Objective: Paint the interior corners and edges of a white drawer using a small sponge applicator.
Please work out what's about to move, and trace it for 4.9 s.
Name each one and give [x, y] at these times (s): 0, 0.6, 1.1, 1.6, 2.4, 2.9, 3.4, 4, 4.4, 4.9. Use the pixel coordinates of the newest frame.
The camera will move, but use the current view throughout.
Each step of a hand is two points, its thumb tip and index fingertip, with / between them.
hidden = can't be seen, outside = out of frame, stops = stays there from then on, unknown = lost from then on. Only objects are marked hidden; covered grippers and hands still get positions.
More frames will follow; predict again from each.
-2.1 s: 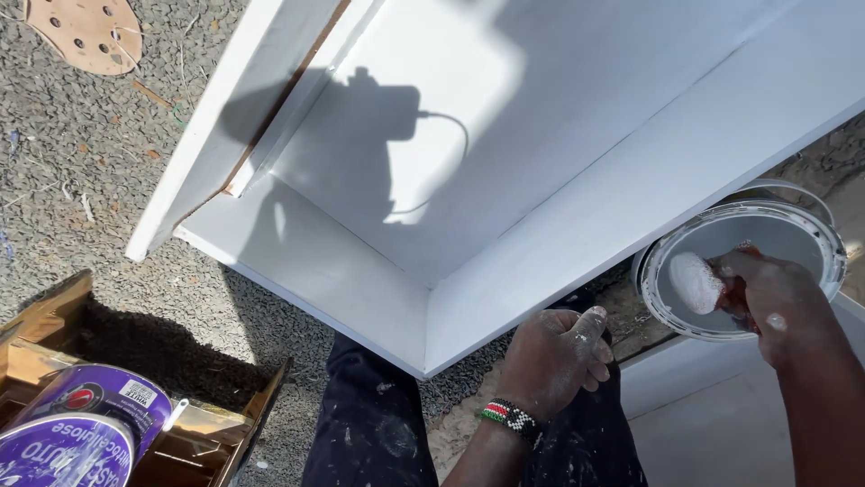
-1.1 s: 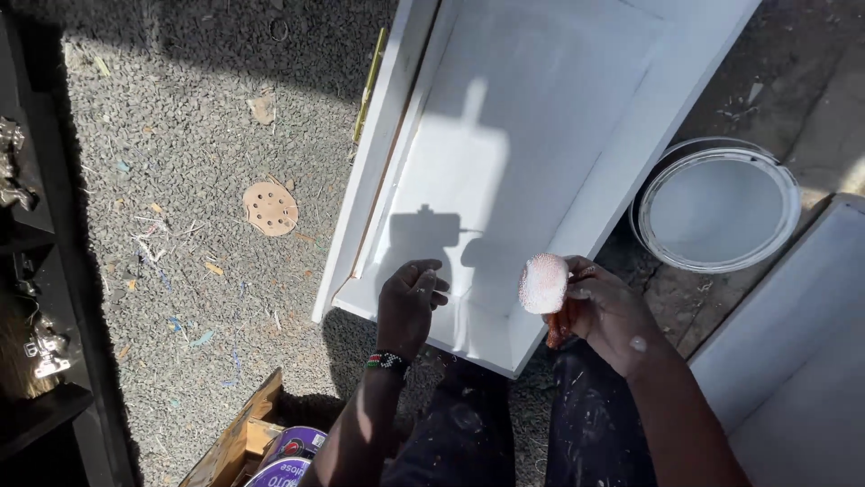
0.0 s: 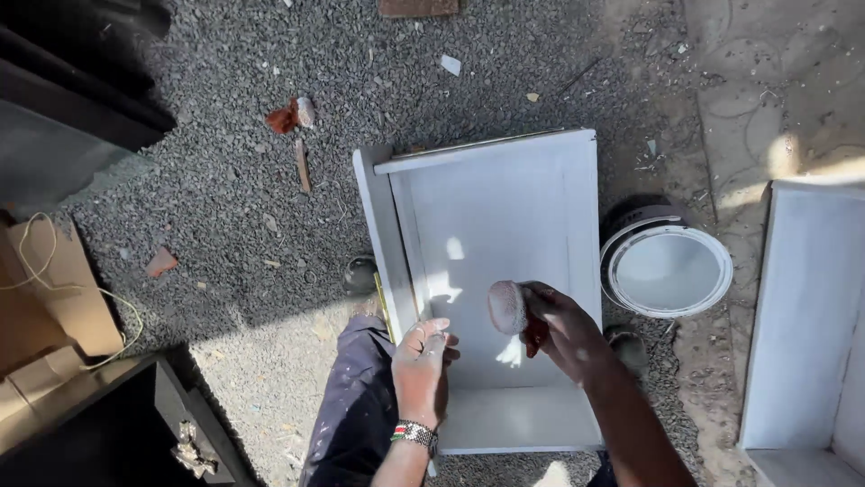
orange sponge applicator with white paint: [514, 313] [418, 181] [425, 183] [418, 172] [472, 286] [575, 298] [649, 250] [651, 255] [648, 262] [424, 242]
left hand: [438, 334]/[449, 324] [420, 254]/[430, 248] [392, 241]/[396, 238] [386, 246]/[392, 241] [419, 264]/[423, 262] [490, 272]/[499, 275] [555, 324]/[560, 313] [543, 314]/[548, 306] [531, 306]/[539, 300] [381, 228]/[374, 214]
right hand: [521, 291]/[507, 294] [422, 185]/[417, 188] [429, 188]/[422, 188] [423, 181]/[422, 188] [480, 290]/[477, 286] [566, 301]/[582, 297] [647, 259]/[652, 249] [666, 255]/[666, 254] [665, 265]/[665, 261] [431, 245]/[424, 238]

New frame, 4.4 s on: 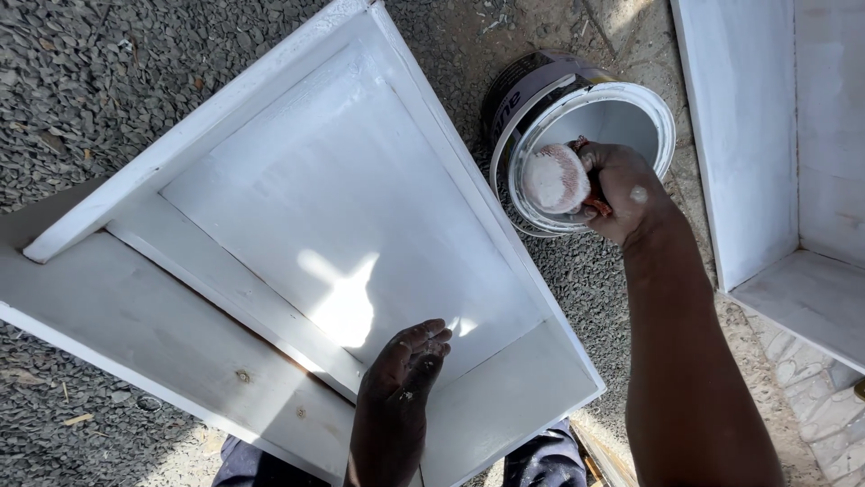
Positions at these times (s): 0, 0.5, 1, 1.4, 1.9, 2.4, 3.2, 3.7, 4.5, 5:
orange sponge applicator with white paint: [560, 180] [240, 324] [244, 325] [102, 291] [162, 284] [184, 287] [109, 271] [2, 242] outside [188, 286]
left hand: [434, 348]/[444, 324] [103, 390]/[82, 368] [85, 391]/[126, 361] [34, 415]/[125, 369] [7, 416]/[113, 365] [20, 410]/[123, 363] [1, 406]/[122, 357] outside/[115, 353] outside/[96, 380] [71, 421]/[170, 374]
right hand: [584, 173]/[580, 167] [255, 321]/[238, 318] [235, 332]/[251, 337] [140, 287]/[80, 261] [190, 299]/[153, 279] [216, 310]/[186, 283] [157, 304]/[133, 291] [29, 262]/[5, 268] [18, 241]/outside [187, 299]/[174, 312]

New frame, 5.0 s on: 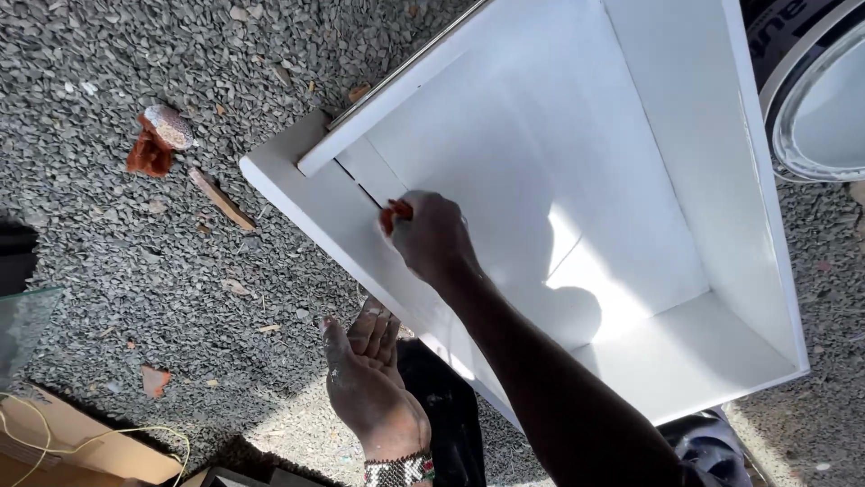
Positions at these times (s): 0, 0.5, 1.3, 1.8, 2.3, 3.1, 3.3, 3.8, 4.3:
orange sponge applicator with white paint: [395, 216] [525, 370] [388, 273] [463, 398] [210, 163] outside outside outside outside
open tin of white paint with handle: [815, 88] [815, 88] [815, 88] [815, 88] [815, 88] [815, 88] [815, 88] outside outside
left hand: [326, 325]/[387, 296] [351, 315]/[410, 299] [295, 345]/[362, 303] [211, 438]/[266, 370] [239, 458]/[284, 398] [787, 239]/[786, 196] [749, 81]/[763, 22] [746, 111]/[729, 116] [847, 255]/[843, 242]
right hand: [392, 229]/[383, 240] [516, 337]/[513, 354] [392, 256]/[398, 274] [476, 395]/[472, 373] [254, 197]/[266, 218] outside outside outside outside

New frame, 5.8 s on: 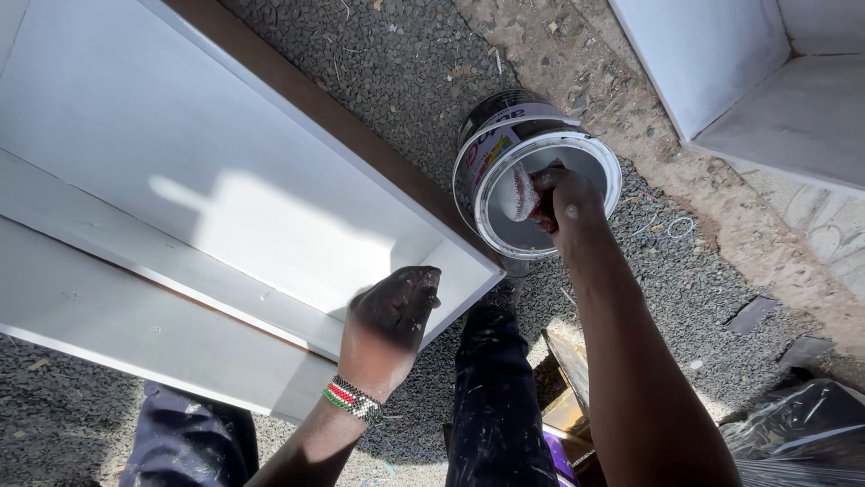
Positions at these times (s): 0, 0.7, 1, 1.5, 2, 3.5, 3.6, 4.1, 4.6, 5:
orange sponge applicator with white paint: [527, 195] [522, 214] [514, 253] [221, 327] [163, 324] outside [133, 301] [28, 225] outside outside
left hand: [430, 276]/[437, 278] [373, 349]/[390, 346] [307, 390]/[326, 378] [238, 349]/[255, 334] [30, 428]/[66, 408] outside outside outside outside outside
right hand: [543, 183]/[536, 179] [529, 195]/[533, 204] [514, 226]/[499, 222] [208, 314]/[204, 313] [81, 265]/[73, 259] [24, 240]/[12, 243] [139, 307]/[142, 323] [42, 215]/[39, 200] outside outside

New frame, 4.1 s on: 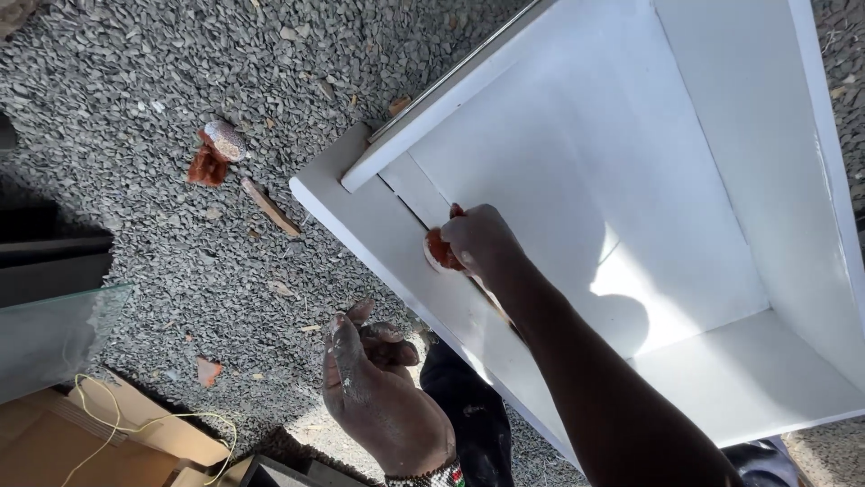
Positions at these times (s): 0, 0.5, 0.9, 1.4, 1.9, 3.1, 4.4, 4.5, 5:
orange sponge applicator with white paint: [441, 245] [390, 188] [385, 193] [368, 131] [460, 354] outside [559, 382] [513, 324] [536, 393]
left hand: [339, 325]/[369, 306] [337, 322]/[368, 300] [338, 315]/[372, 296] [287, 321]/[316, 292] [314, 355]/[346, 349] outside [499, 421]/[522, 407] [475, 411]/[501, 395] [435, 427]/[463, 415]
right hand: [455, 239]/[455, 223] [392, 184]/[385, 180] [408, 196]/[378, 171] [367, 117]/[371, 133] [472, 347]/[471, 374] outside [566, 379]/[560, 385] [536, 354]/[519, 336] [551, 405]/[550, 402]

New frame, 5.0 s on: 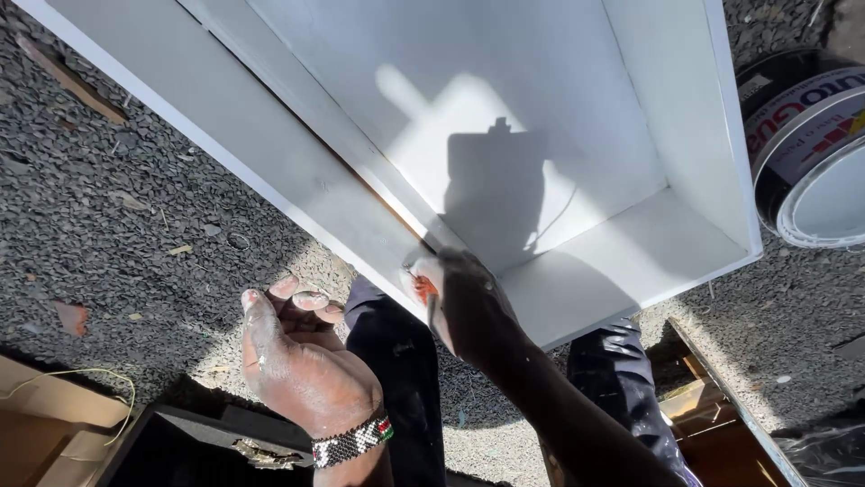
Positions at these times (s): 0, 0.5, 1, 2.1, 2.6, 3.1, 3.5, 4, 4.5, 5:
orange sponge applicator with white paint: [422, 287] [324, 198] [522, 355] [420, 300] [444, 299] [538, 394] [769, 330] [780, 161] [813, 187] [821, 213]
left hand: [253, 304]/[293, 290] [275, 333]/[320, 349] [397, 303]/[432, 329] [393, 284]/[426, 318] [364, 290]/[400, 318] [456, 274]/[475, 317] [675, 356]/[675, 332] [769, 344]/[762, 302] [754, 335]/[748, 294] [721, 328]/[725, 295]
right hand: [438, 298]/[438, 295] [351, 223]/[340, 213] [523, 349]/[508, 333] [427, 326]/[420, 317] [451, 298]/[449, 315] [534, 390]/[538, 379] [794, 332]/[783, 323] [776, 182]/[776, 161] [830, 192]/[826, 178] [846, 191]/[856, 211]

